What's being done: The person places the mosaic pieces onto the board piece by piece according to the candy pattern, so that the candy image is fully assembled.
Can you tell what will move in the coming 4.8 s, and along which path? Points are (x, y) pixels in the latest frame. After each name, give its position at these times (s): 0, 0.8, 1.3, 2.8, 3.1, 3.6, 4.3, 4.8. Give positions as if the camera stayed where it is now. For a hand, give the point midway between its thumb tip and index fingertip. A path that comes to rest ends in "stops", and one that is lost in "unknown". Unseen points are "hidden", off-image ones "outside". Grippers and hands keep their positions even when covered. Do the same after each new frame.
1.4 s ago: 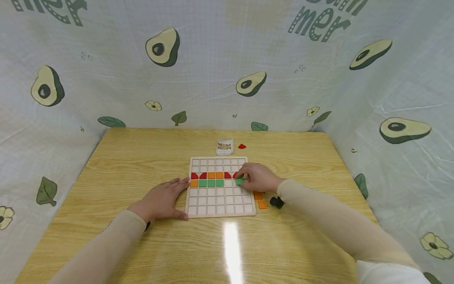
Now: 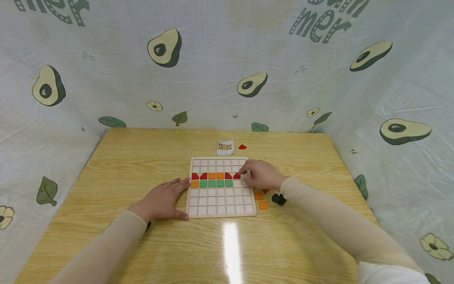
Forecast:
orange square tile: hidden (255, 174) (255, 174) (244, 178) (238, 183) stops
right hand: (243, 179) (262, 178) (262, 177) (245, 181) (240, 184) (239, 184) (268, 178) (267, 175)

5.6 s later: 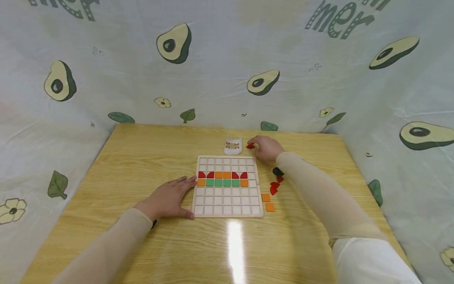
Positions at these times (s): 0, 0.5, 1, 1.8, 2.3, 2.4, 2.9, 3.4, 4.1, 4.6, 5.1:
red quarter-circle tile: (250, 146) (254, 149) (266, 160) (264, 163) (267, 164) (267, 165) (267, 165) (268, 164) (266, 167) stops
right hand: (254, 148) (257, 150) (268, 162) (266, 165) (267, 167) stops

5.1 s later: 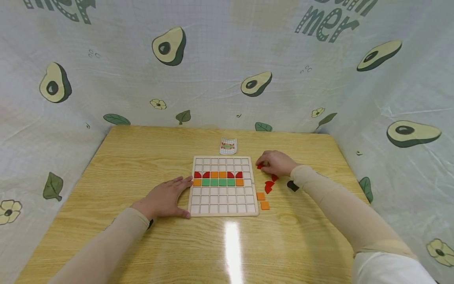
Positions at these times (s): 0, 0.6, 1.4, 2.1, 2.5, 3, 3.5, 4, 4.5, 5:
red quarter-circle tile: (260, 166) (259, 166) (259, 167) (258, 167) (255, 165) (216, 177) (195, 191) stops
right hand: (261, 169) (260, 169) (261, 169) (259, 169) (254, 168) (216, 180) (195, 192) (200, 186) (250, 180) (271, 182)

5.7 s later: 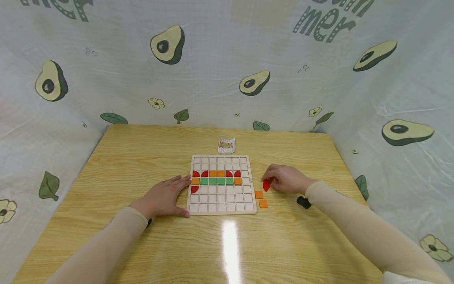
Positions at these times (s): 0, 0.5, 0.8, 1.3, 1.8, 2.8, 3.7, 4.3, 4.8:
red quarter-circle tile: (266, 186) (264, 183) (261, 183) (260, 181) (258, 179) (258, 181) (241, 177) (204, 189) (204, 188)
right hand: (269, 184) (265, 187) (263, 184) (259, 183) (259, 183) (260, 183) (242, 180) (204, 192) (203, 192)

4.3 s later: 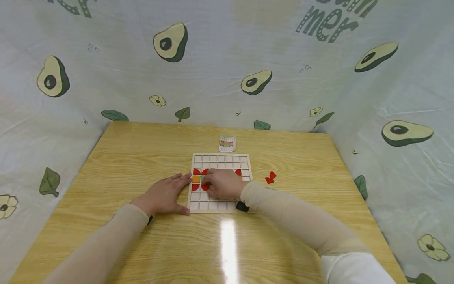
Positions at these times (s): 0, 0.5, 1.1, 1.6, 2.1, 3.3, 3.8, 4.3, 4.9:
orange square tile: (259, 193) (259, 193) (259, 193) (259, 192) (260, 188) (232, 179) (214, 187) stops
right hand: (205, 190) (204, 190) (255, 181) (261, 193) (262, 191) (232, 182) (214, 188) (213, 190) (223, 188)

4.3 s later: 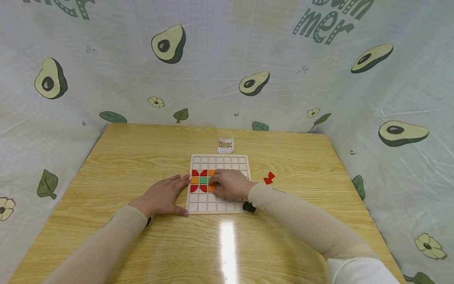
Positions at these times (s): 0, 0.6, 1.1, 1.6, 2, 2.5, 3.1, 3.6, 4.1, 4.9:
orange square tile: (262, 203) (262, 203) (262, 203) (261, 202) (262, 201) (262, 201) (262, 201) (261, 202) (260, 203) (231, 184)
right hand: (211, 191) (222, 189) (264, 201) (262, 205) (262, 205) (265, 200) (267, 204) (264, 205) (263, 205) (232, 188)

